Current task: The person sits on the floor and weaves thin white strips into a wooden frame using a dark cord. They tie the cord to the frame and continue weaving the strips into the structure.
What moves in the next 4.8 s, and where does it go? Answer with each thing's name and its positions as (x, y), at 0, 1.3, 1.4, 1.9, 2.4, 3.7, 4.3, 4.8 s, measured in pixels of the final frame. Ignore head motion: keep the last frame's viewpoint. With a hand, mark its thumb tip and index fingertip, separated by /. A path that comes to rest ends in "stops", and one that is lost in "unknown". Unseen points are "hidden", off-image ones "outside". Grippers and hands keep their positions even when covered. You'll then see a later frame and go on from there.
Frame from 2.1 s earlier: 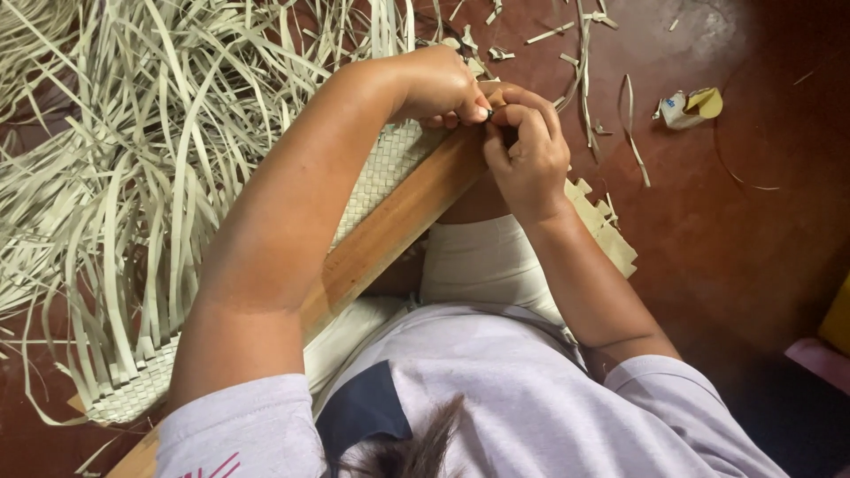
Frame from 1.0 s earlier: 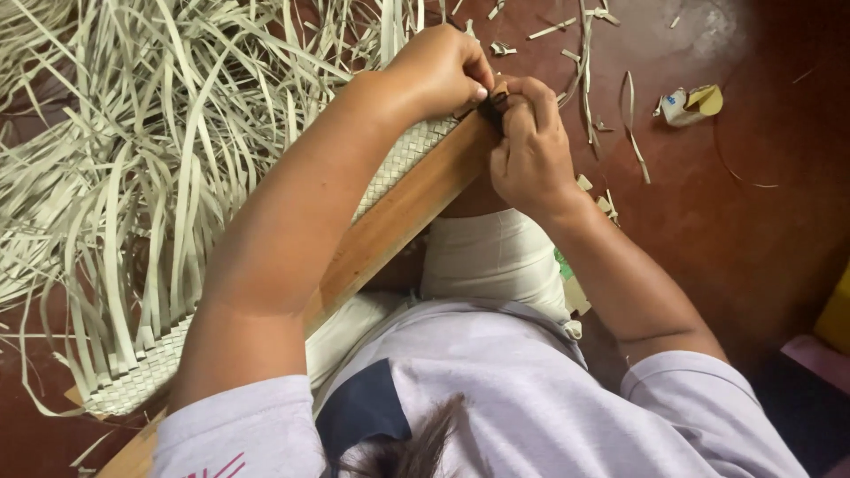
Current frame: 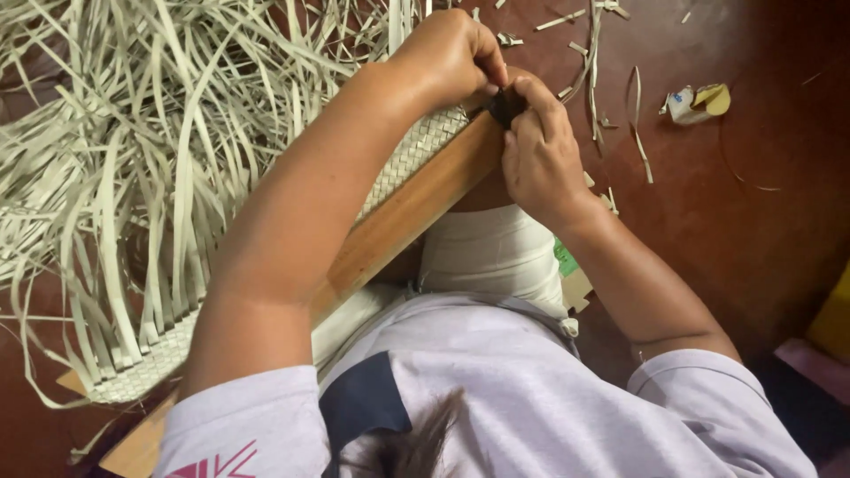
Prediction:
wooden slat frame: (353, 260) (299, 284) (317, 258) (294, 255) (293, 185) (278, 153) (245, 205) (282, 197)
woven mat of white strips: (223, 199) (249, 245) (269, 217) (238, 221) (226, 176) (216, 166) (182, 207) (220, 199)
dark cord: (506, 105) (424, 204) (454, 166) (378, 123) outside hidden (116, 80) (151, 105)
left hand: (490, 90)/(505, 86) (239, 322)/(231, 304) (241, 322)/(227, 304) (259, 357)/(207, 328) (209, 370)/(194, 366) (268, 367)/(259, 344) (248, 355)/(171, 331) (277, 369)/(289, 343)
right hand: (512, 132)/(514, 103) (374, 292)/(359, 267) (366, 240)/(347, 221) (324, 207)/(319, 188) (307, 129)/(308, 119) (303, 187)/(279, 196) (220, 193)/(211, 202) (278, 161)/(256, 155)

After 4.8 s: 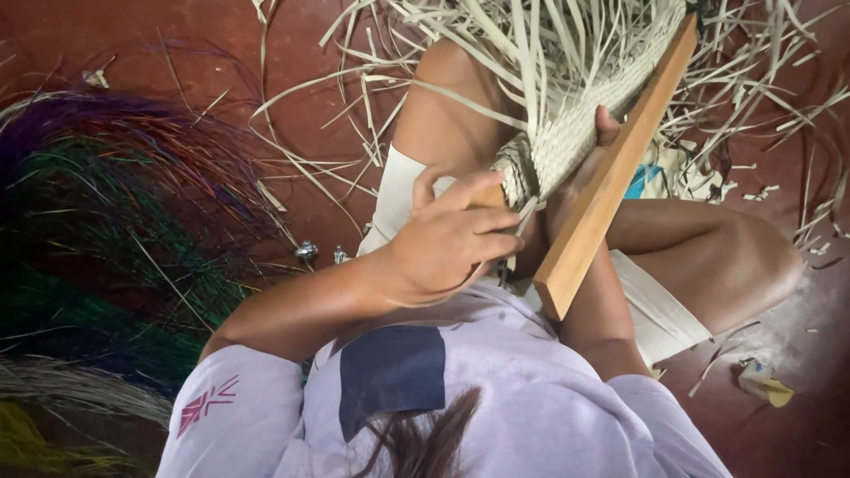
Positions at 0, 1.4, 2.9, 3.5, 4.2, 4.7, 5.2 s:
wooden slat frame: (631, 146) (640, 155) (663, 121) (620, 86) (545, 82) (522, 86) (517, 82)
woven mat of white strips: (591, 96) (600, 111) (586, 96) (526, 72) (479, 74) (465, 78) (462, 77)
left hand: (499, 237)/(522, 231) (520, 163)/(525, 173) (506, 187)/(508, 153) (476, 163)/(456, 110) (463, 160)/(430, 108) (449, 156)/(419, 108) (477, 190)/(463, 178)
right hand: (609, 118)/(579, 94) (614, 113)/(579, 89) (619, 142)/(575, 121) (665, 151)/(627, 114) (522, 130)/(577, 88) (508, 126)/(559, 84) (500, 116)/(554, 82)

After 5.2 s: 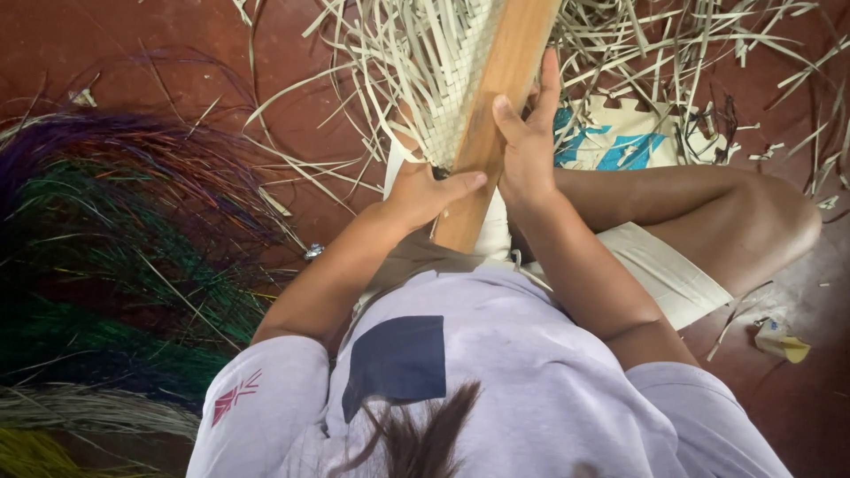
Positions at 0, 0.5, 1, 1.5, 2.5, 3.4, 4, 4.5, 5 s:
wooden slat frame: (515, 60) (538, 52) (587, 45) (611, 39) (523, 10) (584, 6) (583, 25) (578, 31) (556, 54)
woven mat of white strips: (458, 60) (468, 50) (521, 37) (555, 7) outside outside outside (539, 5) (520, 26)
dark cord: hidden hidden hidden hidden (735, 118) hidden hidden (708, 164) (572, 233)
left hand: (483, 176)/(467, 165) (476, 160)/(476, 122) (498, 162)/(492, 145) (526, 121)/(517, 107) (401, 137)/(395, 149) (457, 116)/(446, 123) (473, 111)/(466, 125) (471, 121)/(464, 125) (474, 123)/(460, 125)
right hand: (501, 97)/(552, 57) (502, 93)/(501, 69) (583, 50)/(588, 19) (696, 63)/(659, 101) (747, 140)/(745, 150) (761, 57)/(763, 59) outside (791, 240)/(750, 252) (549, 279)/(550, 278)

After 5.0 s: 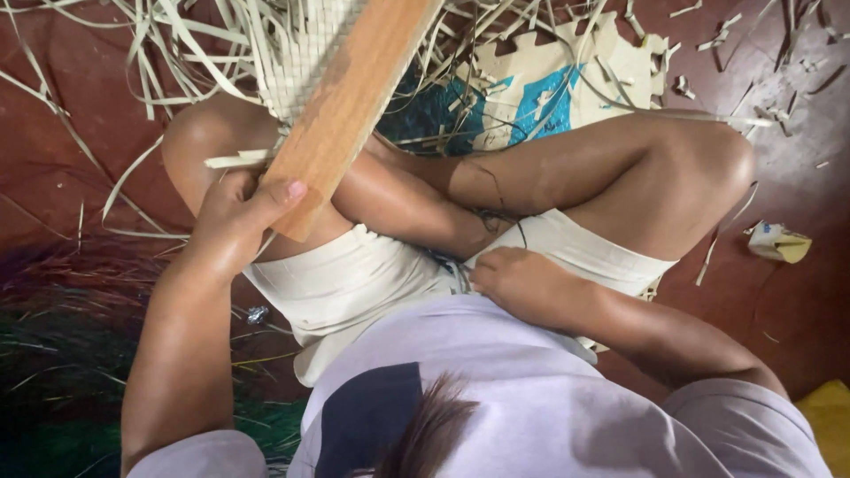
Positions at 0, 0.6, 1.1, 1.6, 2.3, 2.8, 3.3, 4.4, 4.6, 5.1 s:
wooden slat frame: (375, 53) (363, 79) (370, 57) (393, 41) (376, 54) (380, 44) stops
woven mat of white strips: (312, 40) (300, 70) (303, 49) (320, 29) (309, 49) (314, 41) stops
dark cord: (497, 219) (472, 217) (460, 172) (483, 232) (478, 284) (536, 318) (517, 354) (524, 357) (542, 348) (477, 212)
left hand: (304, 184)/(304, 176) (312, 181)/(310, 176) (316, 183)/(315, 176) (300, 186)/(310, 196) (301, 185)/(315, 183) (311, 187)/(311, 184) (301, 183)/(309, 192) (313, 187)/(309, 183) stops
right hand: (474, 292)/(479, 285) (482, 237)/(478, 229) (482, 186)/(482, 171) (669, 362)/(661, 406) (574, 473)/(591, 447) (489, 151)/(481, 152) (517, 114)/(509, 91) (473, 286)/(436, 303) (474, 225)/(451, 211) (583, 186)/(577, 166)

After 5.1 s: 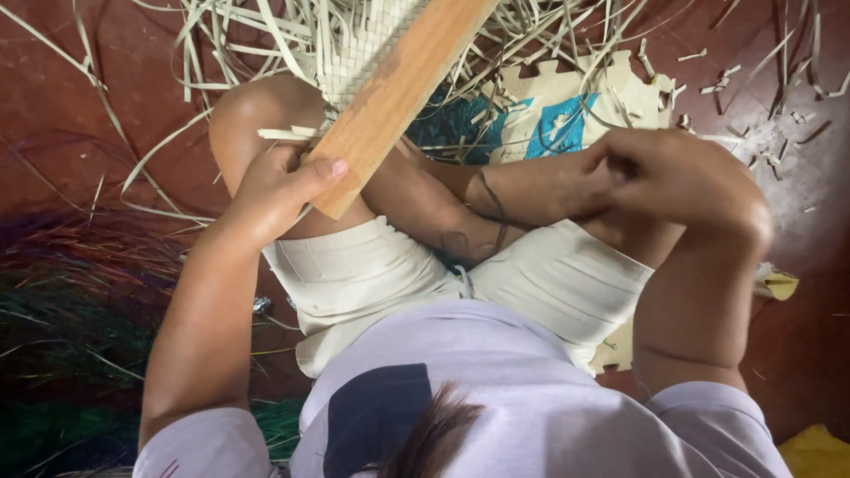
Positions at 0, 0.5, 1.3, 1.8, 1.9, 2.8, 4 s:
wooden slat frame: (430, 45) (424, 50) (426, 46) (433, 42) (431, 39) (439, 38) (452, 13)
woven mat of white strips: (369, 35) (364, 34) (365, 33) (369, 37) (367, 34) (372, 34) (384, 5)
dark cord: (494, 212) (506, 307) (456, 292) (555, 342) (549, 325) (464, 316) (522, 391)
right hand: (601, 191)/(594, 174) (592, 427)/(548, 395) outside/(517, 456) (581, 227)/(551, 256) (540, 181)/(536, 190) outside/(470, 460) outside

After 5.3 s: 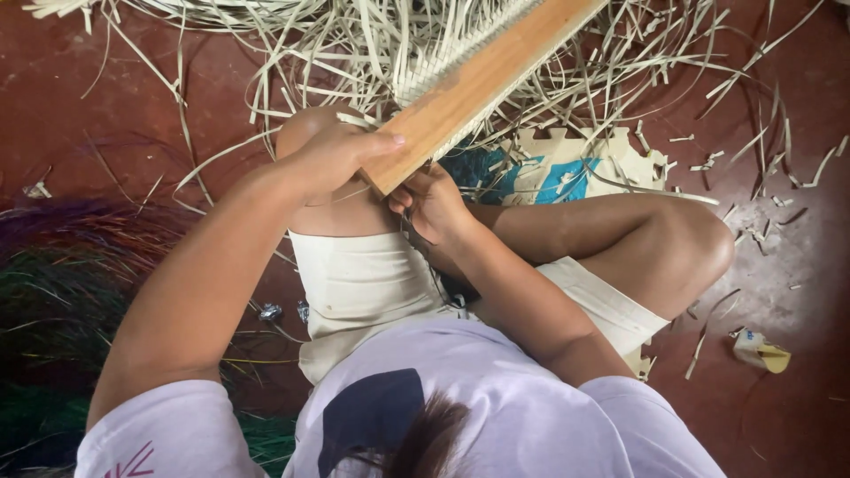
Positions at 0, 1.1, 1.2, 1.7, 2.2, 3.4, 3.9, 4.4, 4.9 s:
wooden slat frame: (511, 56) (504, 48) (506, 48) (497, 58) (497, 62) (486, 61) stops
woven mat of white strips: (458, 37) (451, 28) (452, 28) (450, 37) (452, 41) (438, 41) (440, 39) (439, 37) (449, 36)
dark cord: (409, 232) (414, 215) (415, 219) (435, 157) (368, 150) (379, 158) (374, 156) (371, 155) (382, 164)
left hand: (422, 148)/(400, 159) (426, 129)/(380, 141) (417, 130)/(368, 143) (400, 157)/(360, 163) (391, 178)/(363, 160) (312, 145)/(299, 161) (300, 120)/(282, 140) (342, 119)/(336, 111) (387, 137)/(373, 146)
right hand: (396, 171)/(397, 165) (386, 150)/(390, 168) (389, 153)/(394, 170) (450, 160)/(456, 167) (376, 130)/(368, 131) (361, 129)/(370, 138) (357, 142)/(368, 147) (351, 127)/(383, 131) (351, 95)/(377, 117)

